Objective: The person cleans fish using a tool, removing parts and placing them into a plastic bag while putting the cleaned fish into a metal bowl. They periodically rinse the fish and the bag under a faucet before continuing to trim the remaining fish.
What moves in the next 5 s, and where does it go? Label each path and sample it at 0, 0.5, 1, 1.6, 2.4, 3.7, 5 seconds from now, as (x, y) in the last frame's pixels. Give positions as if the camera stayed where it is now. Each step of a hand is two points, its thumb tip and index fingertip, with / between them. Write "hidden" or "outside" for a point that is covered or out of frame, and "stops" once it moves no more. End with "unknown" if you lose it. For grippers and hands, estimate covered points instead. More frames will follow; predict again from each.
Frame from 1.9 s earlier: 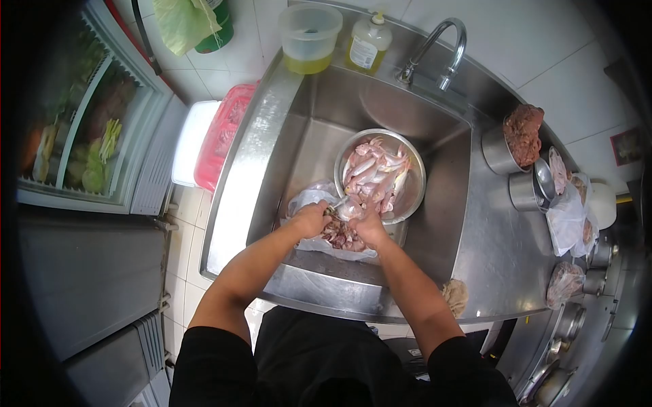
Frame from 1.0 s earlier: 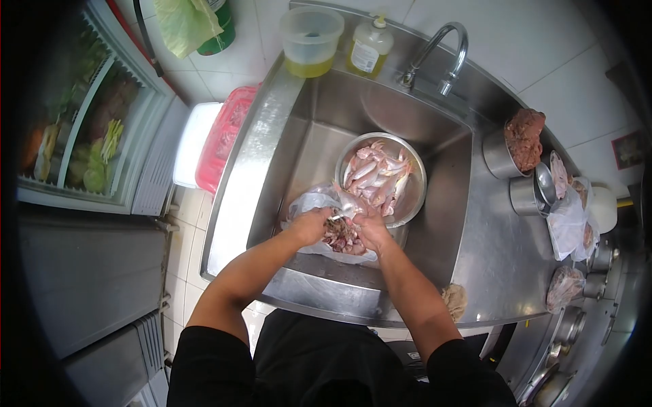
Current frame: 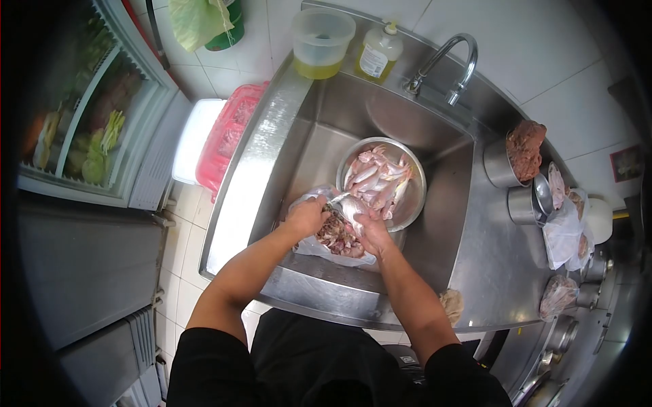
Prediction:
metal kitchen scissors: (331, 203) (341, 217) (338, 212) (342, 224) (342, 195) (347, 201) (350, 230)
silvery pink fish: (354, 210) (358, 220) (358, 221) (352, 215) (362, 213) stops
left hand: (328, 217)/(321, 208) (336, 218)/(331, 209) (334, 218)/(329, 208) (336, 228)/(331, 219) (345, 211)/(335, 203) (344, 210)/(338, 202) (340, 231)/(343, 221)
right hand: (354, 217)/(354, 202) (361, 211)/(355, 204) (362, 216)/(353, 208) (354, 221)/(355, 210) (358, 213)/(350, 210) (366, 210)/(360, 210) (372, 204)/(362, 206)

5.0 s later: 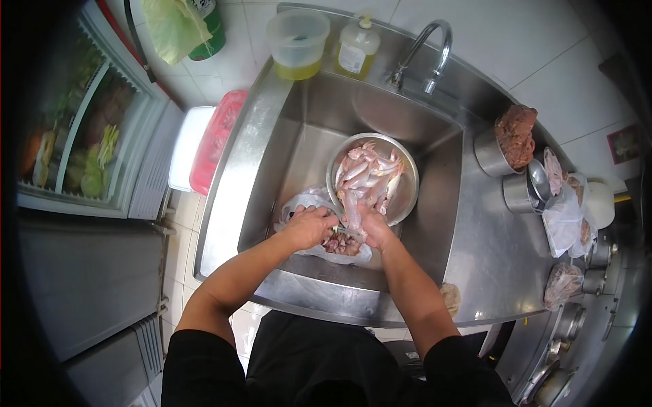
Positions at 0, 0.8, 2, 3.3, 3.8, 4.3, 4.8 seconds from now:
metal kitchen scissors: (338, 228) (327, 196) (336, 218) (348, 224) (334, 199) (341, 206) (342, 209)
silvery pink fish: (352, 214) (350, 207) (349, 214) (360, 208) (357, 207) (367, 203) (371, 199)
left hand: (328, 229)/(331, 219) (324, 210)/(319, 200) (330, 225)/(329, 211) (342, 229)/(342, 218) (338, 212)/(335, 203) (345, 225)/(335, 214) (346, 220)/(338, 208)
right hand: (361, 200)/(351, 203) (347, 224)/(346, 205) (347, 230)/(344, 214) (354, 226)/(354, 213) (356, 225)/(356, 209) (368, 198)/(361, 193) (362, 197)/(357, 194)

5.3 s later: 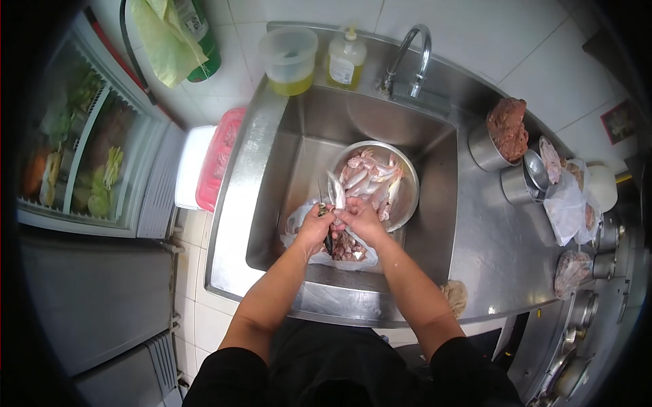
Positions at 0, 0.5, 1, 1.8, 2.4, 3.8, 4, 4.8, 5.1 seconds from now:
metal kitchen scissors: (322, 205) (316, 203) (327, 207) (328, 210) (297, 208) (332, 225) (315, 214) (325, 197) (313, 216)
silvery pink fish: (338, 193) (333, 192) (348, 206) (353, 207) hidden hidden hidden hidden hidden
left hand: (335, 213)/(334, 208) (331, 210)/(333, 207) (336, 219)/(330, 211) (336, 221)/(334, 213) (309, 218)/(298, 213) (330, 232)/(327, 229) (324, 227)/(321, 226) (332, 210)/(325, 200) (316, 224)/(309, 217)
right hand: (338, 212)/(342, 202) (343, 212)/(345, 199) (339, 212)/(339, 219) (339, 221)/(336, 217) (338, 238)/(340, 246) (343, 231)/(343, 230) (351, 230)/(349, 231) (357, 244)/(361, 243) (347, 257)/(349, 254)

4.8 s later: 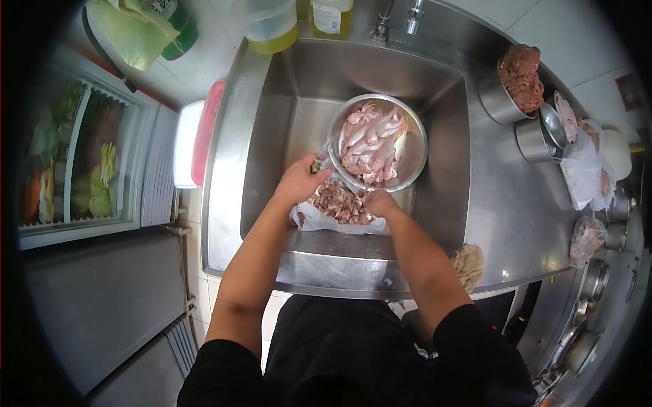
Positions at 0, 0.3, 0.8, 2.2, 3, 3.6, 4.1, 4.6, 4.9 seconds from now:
metal kitchen scissors: (321, 158) (309, 179) (305, 172) (304, 171) (296, 171) (291, 171) (328, 186) (330, 181) (335, 182)
small pink fish: hidden hidden hidden hidden hidden (361, 204) (348, 185) (349, 184) (354, 192)
left hand: (330, 171)/(321, 161) (313, 188)/(305, 181) (305, 186)/(299, 177) (304, 186)/(297, 176) (298, 183)/(291, 178) (298, 184)/(289, 179) (324, 197)/(320, 186) (325, 190)/(324, 184) (327, 189)/(325, 189)
right hand: (364, 206)/(367, 204) (354, 220)/(356, 218) (366, 212)/(365, 207) (374, 210)/(369, 204) (373, 209)/(372, 205) (361, 203)/(361, 197) (347, 197)/(346, 192) (349, 197)/(349, 186) (351, 188)/(348, 184)

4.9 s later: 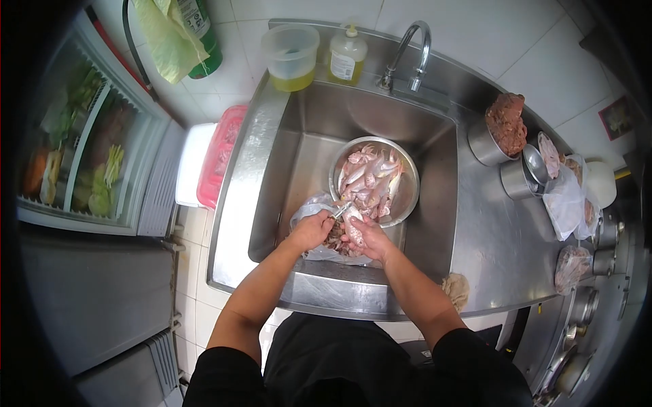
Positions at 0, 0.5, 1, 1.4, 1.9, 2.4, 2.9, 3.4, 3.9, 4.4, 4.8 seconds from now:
metal kitchen scissors: (337, 214) (339, 219) (348, 234) (343, 220) (344, 234) (345, 236) (343, 232) (344, 232) (342, 224) (350, 233) (341, 218)
left hand: (330, 220)/(327, 220) (336, 219)/(331, 220) (342, 234)/(339, 230) (334, 223)/(334, 218) (337, 235)/(339, 228) (339, 238)/(346, 230) (341, 234)/(336, 227) (347, 235)/(340, 227) (339, 235)/(341, 228) (342, 241)/(344, 232) (342, 227)/(336, 220)
right hand: (351, 220)/(348, 217) (349, 219)/(346, 216) (358, 212)/(349, 216) (363, 216)/(352, 219) (366, 215)/(356, 219) (368, 215)/(358, 219) (372, 207)/(354, 213) (381, 207)/(356, 218) (370, 212)/(363, 212) (371, 214)/(361, 212) (358, 229)/(355, 216)

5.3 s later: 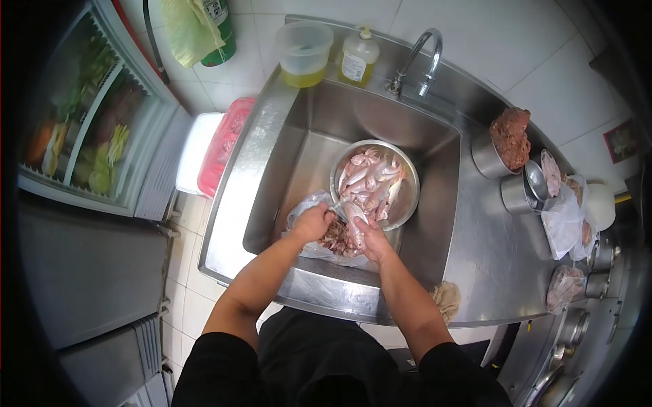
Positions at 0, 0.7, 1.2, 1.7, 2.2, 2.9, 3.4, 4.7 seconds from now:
metal kitchen scissors: (333, 209) (343, 214) (343, 218) (341, 215) (333, 208) (334, 207) (338, 216) (331, 221)
small pink fish: (357, 224) (359, 230) (356, 223) (349, 237) (342, 236) (351, 231) (350, 234) (352, 236)
left hand: (333, 218)/(329, 213) (336, 217)/(333, 217) (334, 221)/(330, 219) (336, 221)/(335, 219) (330, 216)/(328, 215) (330, 216)/(329, 213) (333, 223)/(330, 220) (326, 231)/(329, 226)
right hand: (355, 221)/(353, 217) (357, 218)/(352, 218) (351, 222)/(353, 214) (356, 218)/(336, 227) (343, 236)/(328, 239) (348, 222)/(344, 217) (346, 223)/(343, 220) (354, 219)/(345, 225)

